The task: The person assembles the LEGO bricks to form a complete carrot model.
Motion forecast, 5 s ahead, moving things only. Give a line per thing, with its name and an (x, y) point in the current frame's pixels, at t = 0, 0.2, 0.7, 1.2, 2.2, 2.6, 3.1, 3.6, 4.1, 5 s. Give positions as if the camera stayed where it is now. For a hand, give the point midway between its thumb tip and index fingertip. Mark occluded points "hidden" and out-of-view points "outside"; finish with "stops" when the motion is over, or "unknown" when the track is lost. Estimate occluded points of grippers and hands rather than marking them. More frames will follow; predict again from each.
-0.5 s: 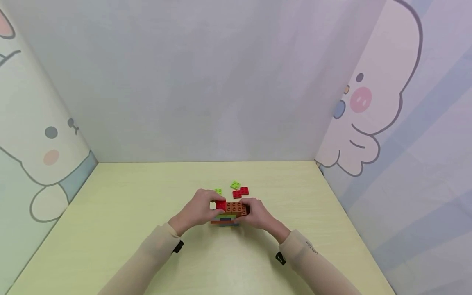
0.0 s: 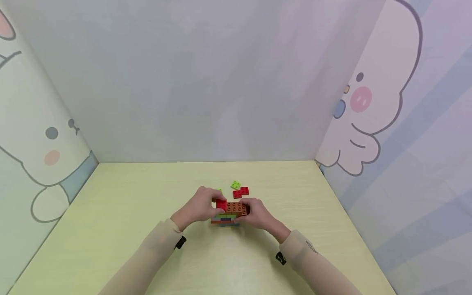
right hand: (234, 218) (234, 219) (234, 219) (233, 218) (233, 219) (233, 218) (235, 220) (246, 224) (251, 205) (245, 194)

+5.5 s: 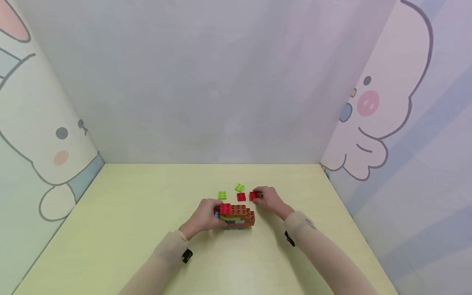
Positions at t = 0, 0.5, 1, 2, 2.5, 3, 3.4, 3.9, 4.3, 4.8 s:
small red LEGO brick: (254, 196) (260, 194) (251, 198) (247, 208) stops
right hand: (253, 198) (259, 195) (250, 202) (244, 213) (243, 213) (242, 214) (243, 214) (242, 214) (243, 214) (250, 208)

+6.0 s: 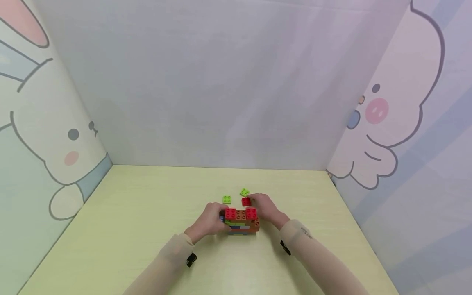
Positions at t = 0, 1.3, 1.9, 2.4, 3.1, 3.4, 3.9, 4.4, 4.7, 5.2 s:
small red LEGO brick: (246, 202) (252, 199) (251, 196) (244, 206) (241, 212) stops
right hand: (246, 205) (252, 202) (251, 199) (244, 210) (240, 218) stops

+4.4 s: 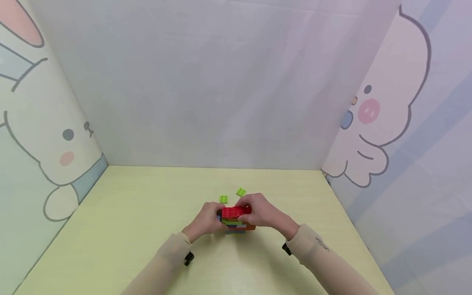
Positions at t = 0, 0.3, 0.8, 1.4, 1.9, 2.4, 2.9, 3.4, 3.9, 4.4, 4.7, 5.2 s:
left hand: (229, 226) (229, 226) (229, 226) (229, 225) (229, 225) (227, 226) (215, 211) (220, 203) (225, 202) (224, 203) (219, 202) (218, 203)

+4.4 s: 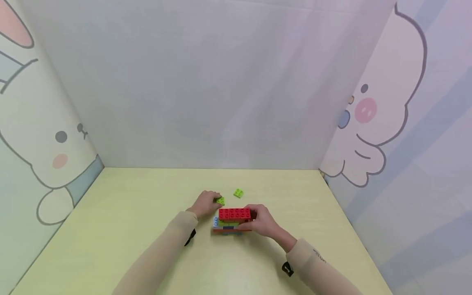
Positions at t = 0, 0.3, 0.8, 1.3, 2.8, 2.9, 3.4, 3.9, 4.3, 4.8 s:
small lime green LEGO brick: (221, 201) (216, 200) (213, 202) (216, 208) (219, 212) stops
left hand: (221, 204) (216, 204) (214, 205) (218, 212) (222, 218) (222, 219) (221, 220) (223, 220) (225, 224) (225, 226)

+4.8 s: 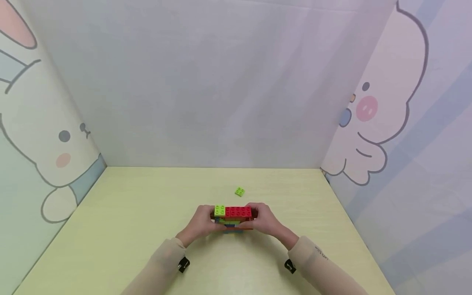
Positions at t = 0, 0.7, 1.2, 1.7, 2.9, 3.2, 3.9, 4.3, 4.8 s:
small lime green LEGO brick: (240, 192) (240, 192) (240, 192) (238, 192) (244, 194) (246, 194) (250, 201) (251, 207) (251, 209)
right hand: (239, 224) (250, 200) (244, 198) (239, 197) (247, 196) (249, 196) (253, 204) (252, 211) (250, 214)

